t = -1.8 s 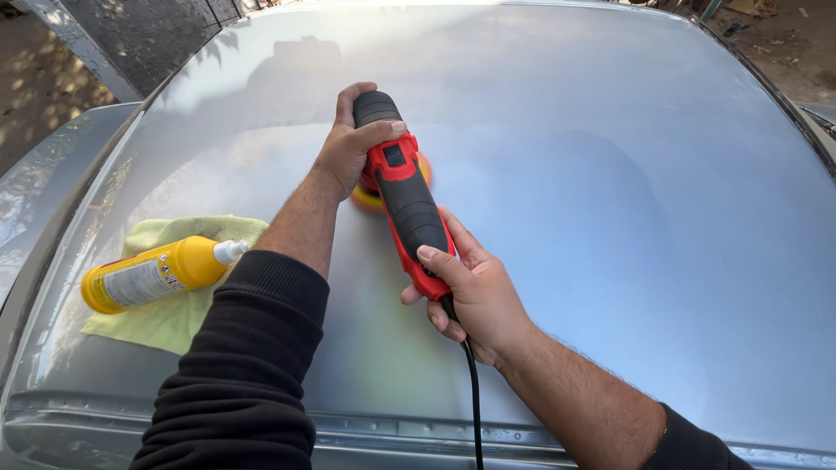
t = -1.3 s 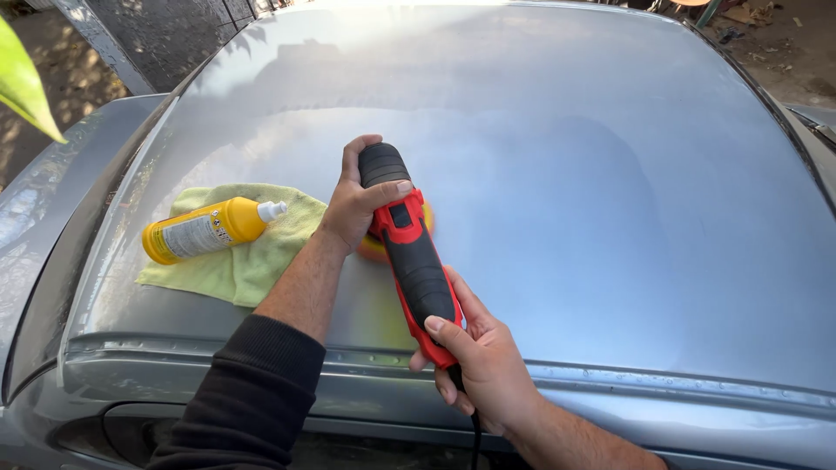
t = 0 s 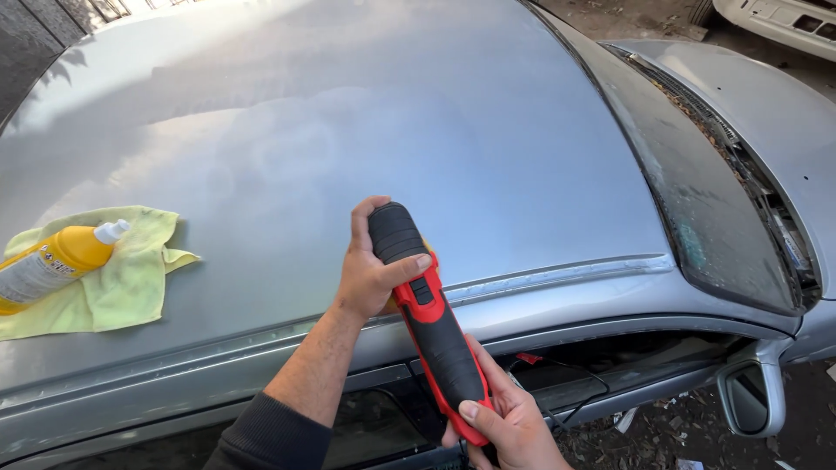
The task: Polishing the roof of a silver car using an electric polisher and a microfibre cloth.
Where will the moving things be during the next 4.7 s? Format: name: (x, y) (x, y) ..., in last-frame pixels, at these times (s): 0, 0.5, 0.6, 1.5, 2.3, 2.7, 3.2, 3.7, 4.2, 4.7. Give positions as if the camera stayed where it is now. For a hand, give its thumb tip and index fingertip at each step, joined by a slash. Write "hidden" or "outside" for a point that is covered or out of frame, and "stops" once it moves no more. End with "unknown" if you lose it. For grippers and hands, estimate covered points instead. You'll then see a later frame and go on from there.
red and black electric polisher: (428, 317) (481, 277) (454, 269) (256, 260) (464, 213) (449, 180) (328, 192) (353, 163) (456, 144) (397, 113)
left hand: (422, 262)/(387, 201) (482, 223)/(454, 165) (456, 218)/(428, 162) (242, 206)/(220, 161) (467, 160)/(445, 114) (453, 133)/(432, 92) (322, 141)/(302, 104) (347, 112)/(330, 78) (459, 95)/(442, 64) (397, 69)/(380, 43)
right hand: (461, 405)/(466, 339) (503, 356)/(510, 307) (480, 349)/(490, 301) (272, 325)/(301, 275) (478, 269)/(492, 242) (468, 235)/(480, 207) (346, 239)/(361, 206) (362, 206)/(380, 179) (465, 184)/(477, 164) (410, 144)/(418, 128)

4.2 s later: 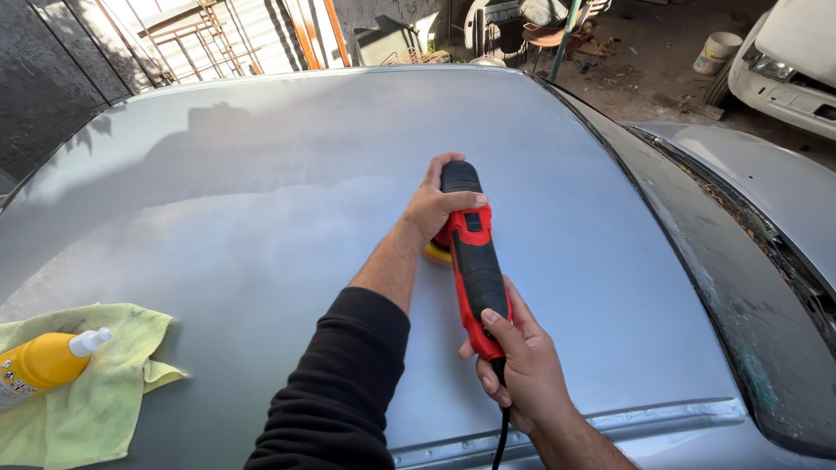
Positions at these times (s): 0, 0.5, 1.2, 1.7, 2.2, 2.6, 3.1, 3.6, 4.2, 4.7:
red and black electric polisher: (474, 253) (406, 213) (257, 213) (358, 206) (445, 199) (503, 259) (526, 392) outside (431, 292) (408, 196)
left hand: (478, 199)/(458, 156) (408, 164)/(390, 130) (252, 160)/(236, 131) (356, 156)/(338, 125) (445, 152)/(426, 119) (504, 206)/(478, 164) (525, 333)/(484, 259) (498, 419)/(458, 324) (434, 233)/(413, 181) (410, 147)/(393, 115)
right hand: (486, 313)/(498, 278) (421, 260)/(430, 232) (268, 256)/(294, 219) (367, 246)/(382, 212) (460, 246)/(467, 219) (529, 319)/(527, 283) outside/(563, 418) outside (442, 368)/(460, 317) (419, 237)/(426, 211)

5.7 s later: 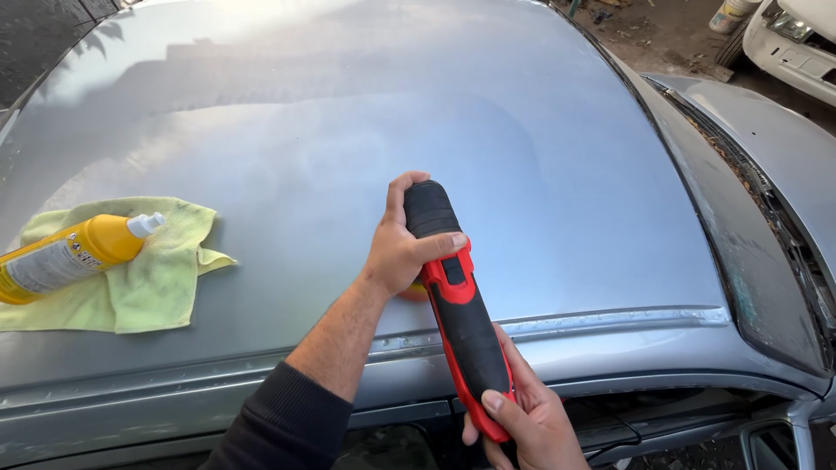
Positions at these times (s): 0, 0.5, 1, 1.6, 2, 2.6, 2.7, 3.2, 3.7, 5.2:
red and black electric polisher: (457, 303) (425, 355) (399, 199) (370, 120) (361, 189) (354, 358) (339, 371) (304, 244) (330, 121) (383, 239)
left hand: (459, 239)/(424, 175) (426, 294)/(399, 221) (401, 142)/(383, 98) (371, 74)/(351, 43) (353, 135)/(328, 96) (338, 296)/(304, 227) (323, 312)/(291, 239) (292, 187)/(269, 140) (325, 74)/(304, 46) (383, 178)/(362, 129)
right hand: (487, 389)/(493, 327) (455, 446)/(457, 372) (409, 262)/(427, 220) (388, 156)/(391, 134) (383, 245)/(389, 206) (385, 451)/(398, 369) (372, 461)/(389, 380) (323, 313)/(342, 260) (349, 153)/(353, 131) (390, 319)/(415, 251)

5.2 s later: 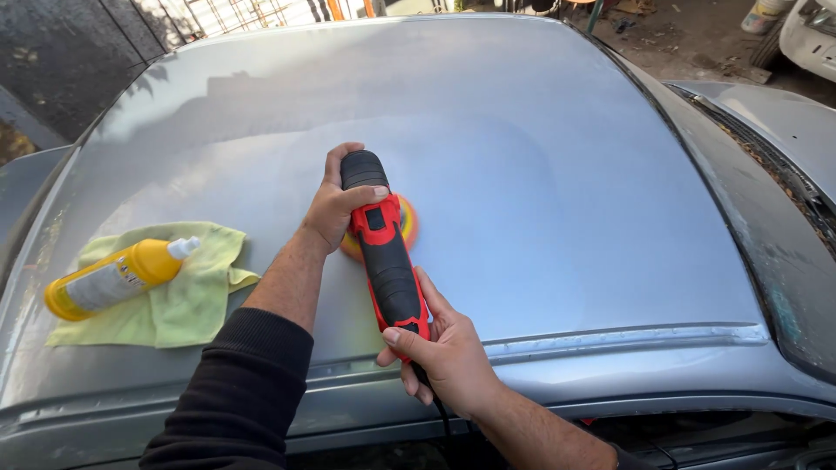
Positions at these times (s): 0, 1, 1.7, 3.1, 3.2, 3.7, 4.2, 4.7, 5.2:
red and black electric polisher: (383, 253) (372, 343) (551, 321) (484, 338) (466, 344) (360, 366) (326, 320) (331, 245) (334, 198)
left hand: (380, 193)/(360, 147) (355, 279)/(316, 222) (542, 261)/(491, 201) (475, 282)/(429, 216) (455, 287)/(411, 220) (340, 307)/(302, 247) (307, 263)/(273, 213) (313, 192)/(282, 152) (317, 150)/(292, 115)
right hand: (388, 331)/(414, 264) (425, 457)/(416, 350) (621, 443)/(582, 338) (530, 447)/(520, 351) (512, 452)/(505, 355) (404, 465)/(402, 365) (366, 401)/(372, 327) (370, 313)/(377, 256) (374, 246)/(374, 209)

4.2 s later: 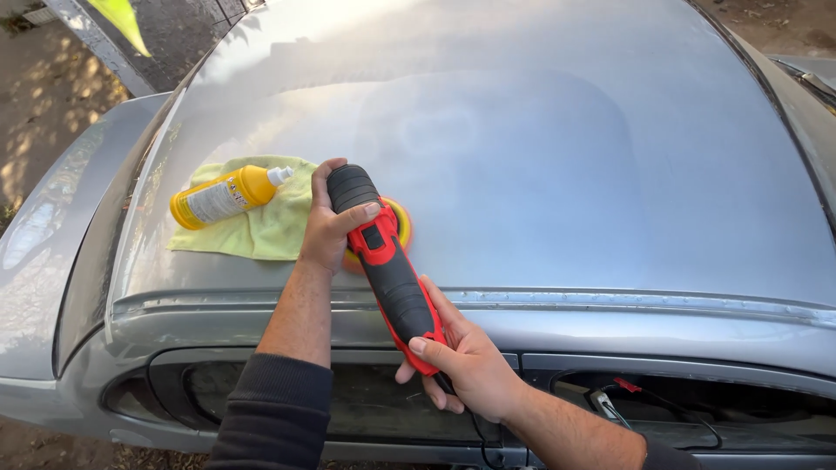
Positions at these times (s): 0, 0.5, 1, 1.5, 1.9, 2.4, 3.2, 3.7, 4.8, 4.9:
red and black electric polisher: (384, 265) (393, 195) (400, 152) (392, 106) (419, 92) (464, 85) (594, 97) (569, 122) (397, 161) (402, 167)
left hand: (371, 210)/(342, 161) (380, 144)/(354, 104) (387, 103)/(365, 69) (382, 59)/(358, 30) (408, 44)/(379, 18) (461, 35)/(428, 10) (600, 40)/(561, 18) (580, 63)/(548, 38) (386, 105)/(360, 82) (388, 110)/(363, 86)
right hand: (417, 341)/(426, 277) (428, 261)/(436, 211) (436, 198)/(437, 166) (427, 151)/(431, 120) (453, 126)/(452, 103) (494, 127)/(499, 101) (610, 141)/(612, 116) (594, 168)/(597, 148) (424, 217)/(439, 178) (430, 223)/(442, 182)

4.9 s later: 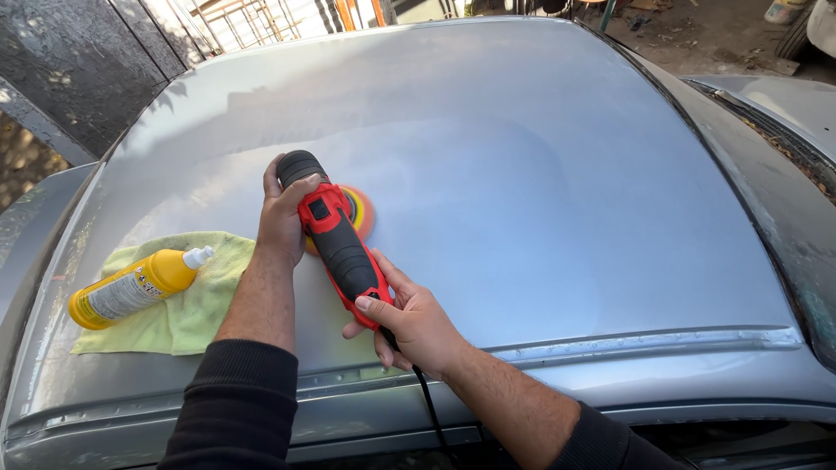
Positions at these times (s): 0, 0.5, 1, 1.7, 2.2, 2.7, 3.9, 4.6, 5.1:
red and black electric polisher: (333, 236) (415, 239) (528, 253) (460, 301) (324, 339) (380, 349) (517, 383) (320, 376) (348, 229)
left hand: (314, 180)/(289, 154) (399, 177)/(367, 147) (525, 188)/(484, 150) (461, 236)/(435, 189) (310, 270)/(288, 227) (359, 276)/(327, 228) (517, 309)/(480, 254) (286, 304)/(247, 267) (317, 174)/(285, 156)
right hand: (362, 299)/(376, 248) (447, 310)/(455, 260) (558, 327)/(555, 280) (485, 384)/(497, 332) (341, 441)/(370, 355) (412, 451)/(428, 365) outside/(558, 407) outside/(372, 381) (390, 284)/(388, 244)

